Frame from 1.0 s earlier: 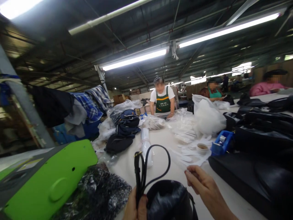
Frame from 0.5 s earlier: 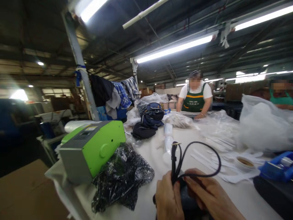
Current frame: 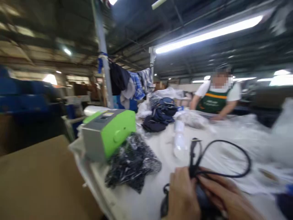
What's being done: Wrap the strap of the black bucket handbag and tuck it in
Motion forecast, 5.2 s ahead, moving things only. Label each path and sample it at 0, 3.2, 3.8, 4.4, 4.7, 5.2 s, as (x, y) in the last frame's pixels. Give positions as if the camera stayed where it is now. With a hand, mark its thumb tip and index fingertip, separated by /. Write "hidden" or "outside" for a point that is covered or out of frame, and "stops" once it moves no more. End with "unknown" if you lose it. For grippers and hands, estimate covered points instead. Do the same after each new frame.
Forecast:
black bucket handbag with strap: (201, 202) (212, 202) (210, 207) (211, 201) (208, 203) (208, 197)
white paper strip: hidden (187, 171) (195, 174) (198, 173) stops
left hand: (192, 180)/(198, 177) (195, 180)/(191, 173) (201, 178)/(199, 177) (200, 179)/(195, 170) (197, 180)/(194, 171) (195, 178)/(193, 173)
right hand: (203, 179)/(196, 174) (197, 170)/(191, 174) (217, 195)/(207, 192) (206, 180)/(204, 188) (205, 182)/(195, 164) (202, 180)/(195, 171)

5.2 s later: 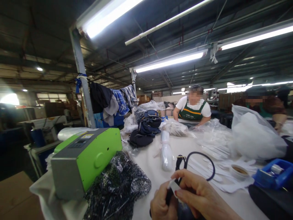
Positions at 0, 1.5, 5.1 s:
black bucket handbag with strap: (182, 209) (182, 219) (190, 202)
white paper strip: (174, 186) (172, 193) (182, 201)
left hand: (172, 191)/(171, 186) (171, 191)/(174, 196) (173, 197)/(172, 186)
right hand: (174, 192)/(170, 184) (178, 210)/(179, 213) unknown

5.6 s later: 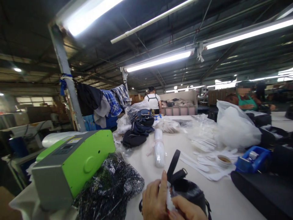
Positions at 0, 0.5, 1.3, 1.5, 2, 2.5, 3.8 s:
black bucket handbag with strap: (188, 198) (181, 211) (187, 217) (186, 217) outside outside (181, 194)
white paper strip: (169, 197) (153, 191) (154, 200) (153, 201) (160, 206) (170, 213) hidden
left hand: (163, 190)/(163, 174) (162, 186)/(156, 177) (163, 188)/(159, 180) (162, 190)/(158, 182) (164, 190)/(158, 181) (170, 201)/(169, 189) (200, 194)/(193, 197)

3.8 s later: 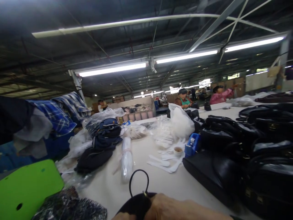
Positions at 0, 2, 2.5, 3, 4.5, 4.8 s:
black bucket handbag with strap: (140, 209) outside outside outside outside outside
left hand: (157, 198)/(152, 204) outside outside unknown
right hand: outside (145, 198)/(142, 193) (145, 199)/(143, 194) (144, 205)/(140, 200) outside outside

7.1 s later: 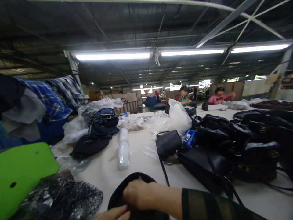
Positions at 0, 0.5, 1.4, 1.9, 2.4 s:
black bucket handbag with strap: (135, 205) (137, 216) (144, 213) stops
right hand: (129, 209)/(130, 207) (151, 195)/(144, 196) (173, 163)/(168, 168) (144, 154)/(145, 162) (149, 154)/(149, 161)

